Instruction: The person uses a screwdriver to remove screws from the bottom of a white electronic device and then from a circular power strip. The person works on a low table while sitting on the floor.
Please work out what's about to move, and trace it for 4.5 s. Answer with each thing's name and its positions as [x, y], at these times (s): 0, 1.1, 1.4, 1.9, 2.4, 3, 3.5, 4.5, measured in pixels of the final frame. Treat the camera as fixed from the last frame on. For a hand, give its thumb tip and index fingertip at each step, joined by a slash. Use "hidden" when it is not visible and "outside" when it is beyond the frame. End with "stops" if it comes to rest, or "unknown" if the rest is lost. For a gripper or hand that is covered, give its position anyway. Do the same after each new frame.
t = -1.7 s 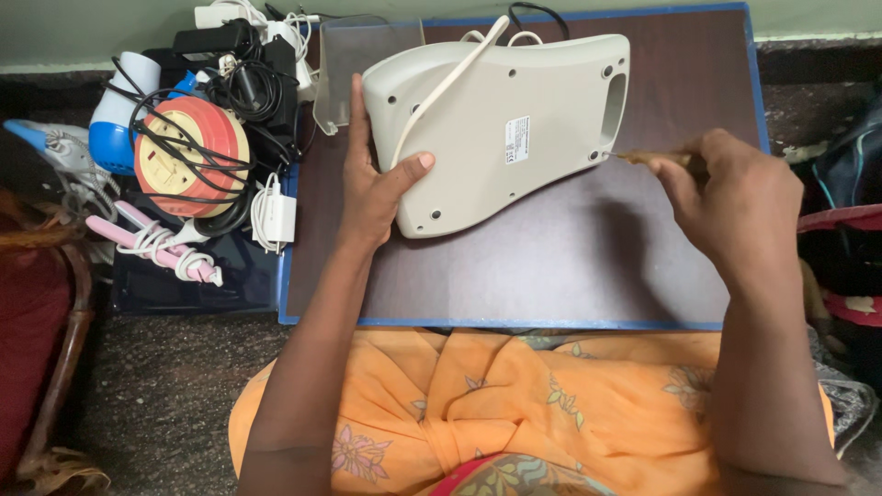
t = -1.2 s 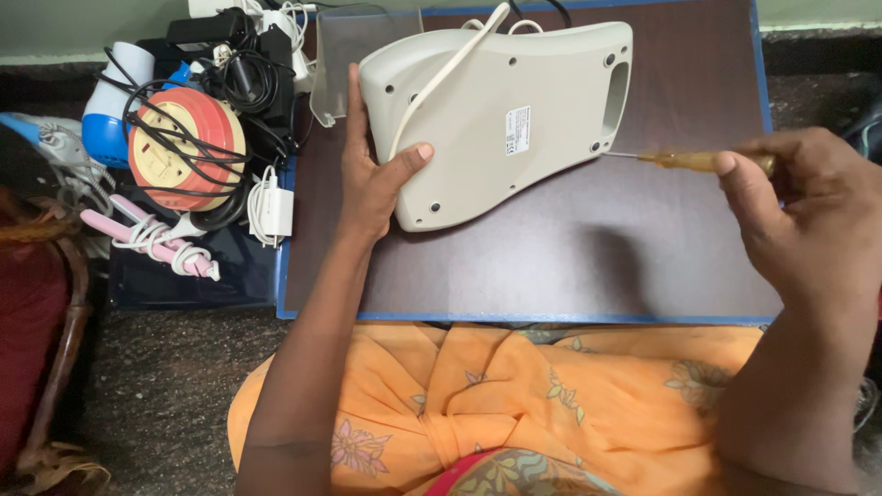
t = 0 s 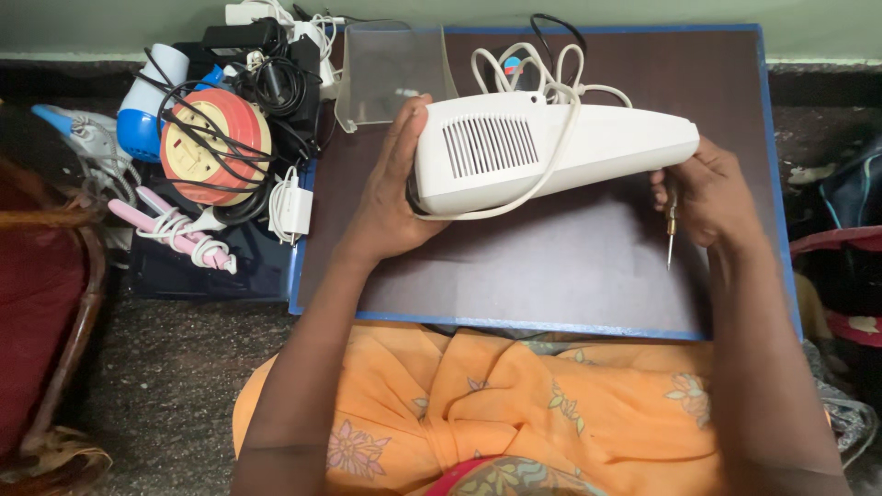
white Rossmax nebulizer with cord: [540, 152] [547, 204] [541, 204] [539, 198] [541, 200] [540, 209] stops
yellow-handled screwdriver: [671, 220] [746, 182] [664, 182] [624, 182] [628, 186] [631, 188] [654, 192] [724, 261]
left hand: [460, 211]/[422, 111] [469, 240]/[442, 186] [461, 234]/[451, 205] [457, 229]/[450, 204] [456, 228]/[452, 207] [440, 247]/[458, 230] [440, 283]/[426, 211] [451, 196]/[435, 152]
right hand: [663, 148]/[651, 147] [832, 115]/[801, 118] [740, 125]/[717, 130] [683, 131]/[683, 126] [684, 123]/[665, 130] [684, 132]/[665, 139] [708, 127]/[677, 136] [658, 201]/[655, 207]

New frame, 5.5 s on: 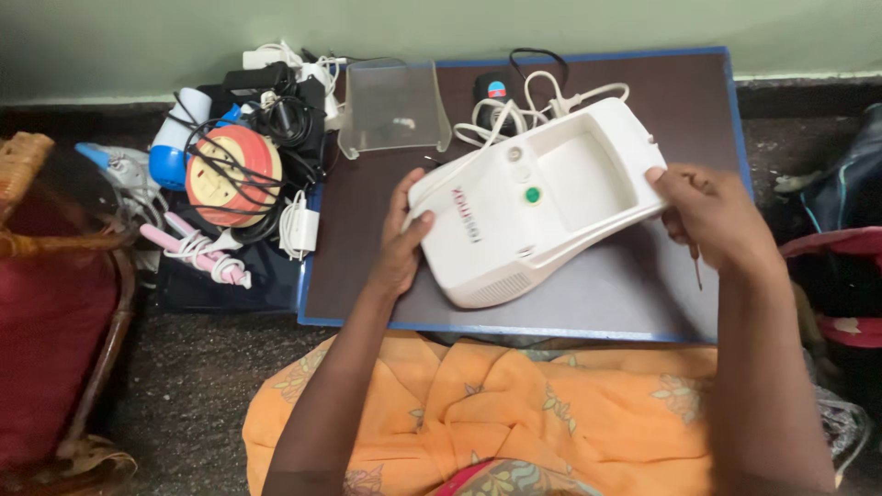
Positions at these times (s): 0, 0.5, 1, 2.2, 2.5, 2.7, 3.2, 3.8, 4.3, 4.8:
white Rossmax nebulizer with cord: [531, 201] [536, 183] [520, 188] [582, 247] [578, 220] [562, 211] [535, 212] [527, 222] [523, 213] [519, 207]
yellow-handled screwdriver: [693, 252] [649, 172] [612, 302] hidden hidden [651, 287] [660, 273] [693, 241] [724, 225] [708, 184]
left hand: [431, 214]/[421, 172] [438, 211]/[440, 192] [471, 241]/[445, 178] [600, 388]/[637, 285] [664, 339]/[667, 196] [681, 304]/[656, 169] [551, 237]/[578, 117] [540, 242]/[549, 136] [537, 224]/[536, 120] [535, 226]/[533, 117]
right hand: [655, 175]/[646, 190] [610, 90]/[611, 108] [551, 230]/[579, 179] [661, 196]/[620, 208] [653, 179]/[622, 180] [636, 180]/[612, 176] [618, 176]/[604, 173] [700, 211]/[733, 168] [754, 202]/[837, 212] [727, 177]/[795, 183]

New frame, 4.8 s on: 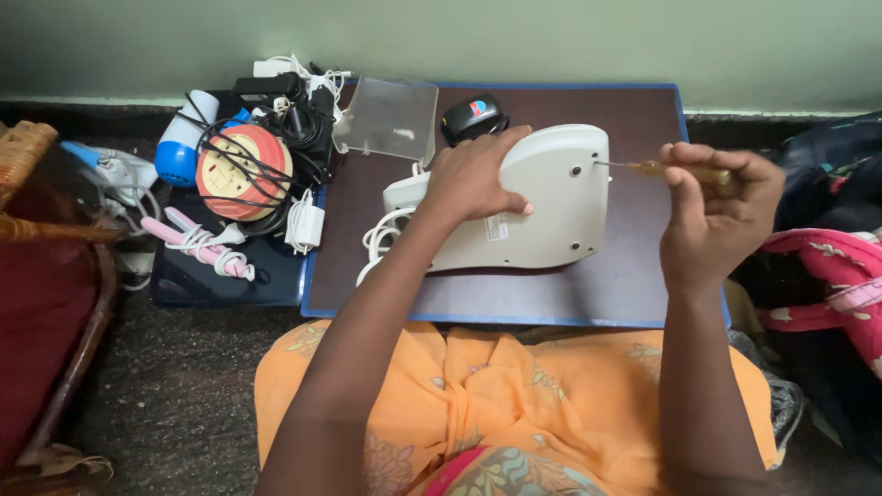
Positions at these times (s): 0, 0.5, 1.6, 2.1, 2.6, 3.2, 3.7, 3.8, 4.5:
yellow-handled screwdriver: [661, 169] [656, 192] [631, 190] [635, 197] [637, 203] [652, 198] [640, 199] stops
right hand: [674, 164]/[720, 165] [657, 199]/[706, 198] [631, 202]/[647, 200] [619, 200]/[650, 198] [615, 212]/[657, 207] [642, 208]/[678, 203] [621, 200]/[654, 198] [620, 201]/[654, 200] [633, 212]/[659, 199]

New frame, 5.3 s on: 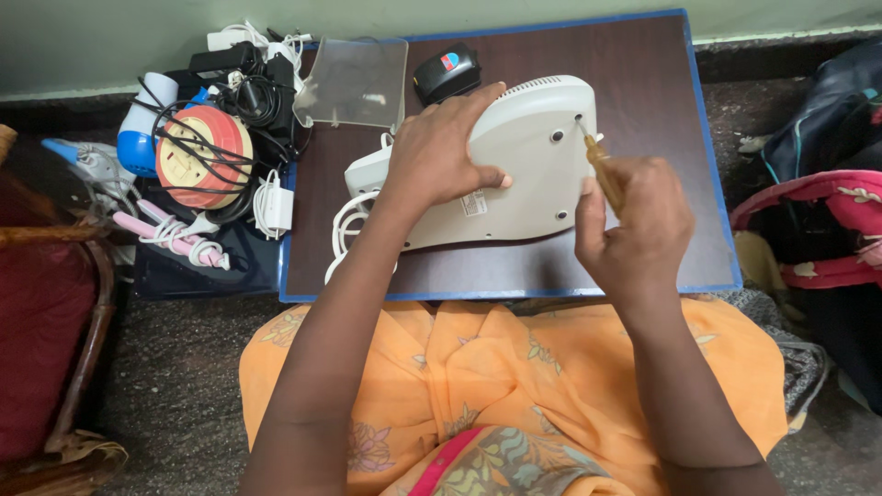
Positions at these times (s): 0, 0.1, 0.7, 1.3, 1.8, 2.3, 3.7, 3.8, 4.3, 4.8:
right hand: [590, 181]/[607, 170] [592, 178]/[627, 167] [601, 159]/[607, 157] [627, 149]/[641, 150] [611, 170]/[629, 159] [601, 171]/[636, 154] [610, 181]/[615, 169] [597, 176]/[626, 157] [604, 175]/[620, 176] [592, 185]/[606, 175]

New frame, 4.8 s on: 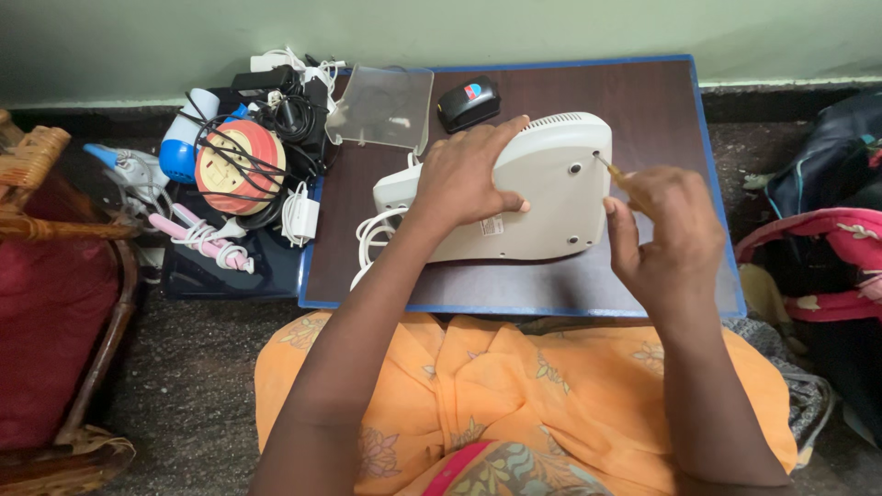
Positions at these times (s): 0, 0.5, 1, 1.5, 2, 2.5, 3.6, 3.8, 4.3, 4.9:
yellow-handled screwdriver: [624, 183] [625, 189] [739, 192] [668, 191] [663, 183] [646, 181] [635, 185] stops
right hand: [617, 207]/[632, 197] [618, 197]/[638, 200] [752, 213]/[777, 198] [673, 199]/[690, 200] [663, 190]/[682, 199] [647, 195]/[666, 195] [625, 191]/[650, 185] [627, 193]/[648, 190] [627, 206]/[630, 199] [640, 191]/[642, 189]

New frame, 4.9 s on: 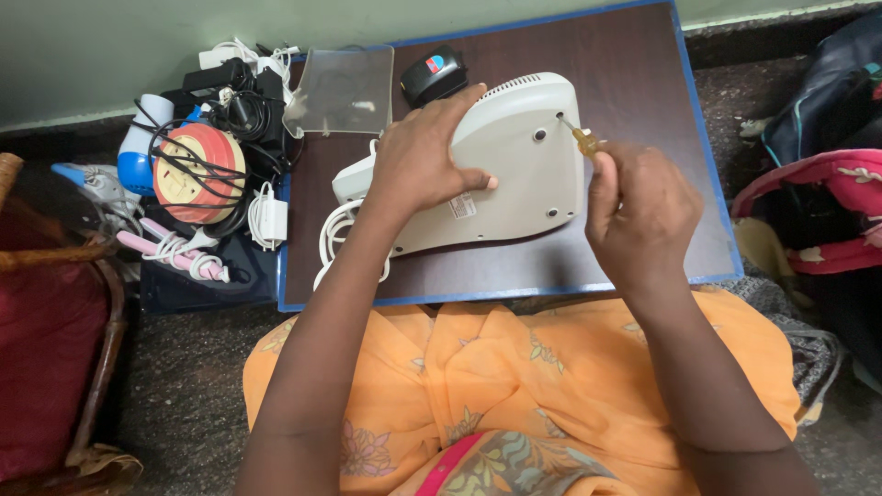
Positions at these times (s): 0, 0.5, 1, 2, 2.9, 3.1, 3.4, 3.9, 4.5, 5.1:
white Rossmax nebulizer with cord: [474, 165] [473, 166] [474, 168] [478, 169] [478, 169] [476, 171] [476, 173] [476, 175] [518, 163] [534, 184]
yellow-handled screwdriver: [588, 146] [589, 154] [588, 155] [619, 244] [589, 242] [582, 243] [583, 245] [667, 177] [634, 225] [692, 145]
left hand: [491, 190]/[478, 86] [492, 191]/[479, 85] [492, 191]/[479, 87] [490, 185]/[477, 86] [490, 187]/[477, 88] [488, 187]/[475, 90] [491, 188]/[476, 89] [494, 195]/[483, 93] [527, 214]/[540, 122] [539, 234]/[566, 227]
right hand: [599, 154]/[600, 152] [593, 166]/[605, 149] [593, 169]/[601, 150] [630, 254]/[638, 242] [595, 257]/[591, 251] [591, 274]/[576, 265] [599, 284]/[582, 281] [659, 148]/[662, 100] [626, 150]/[617, 135] [651, 142]/[650, 120]

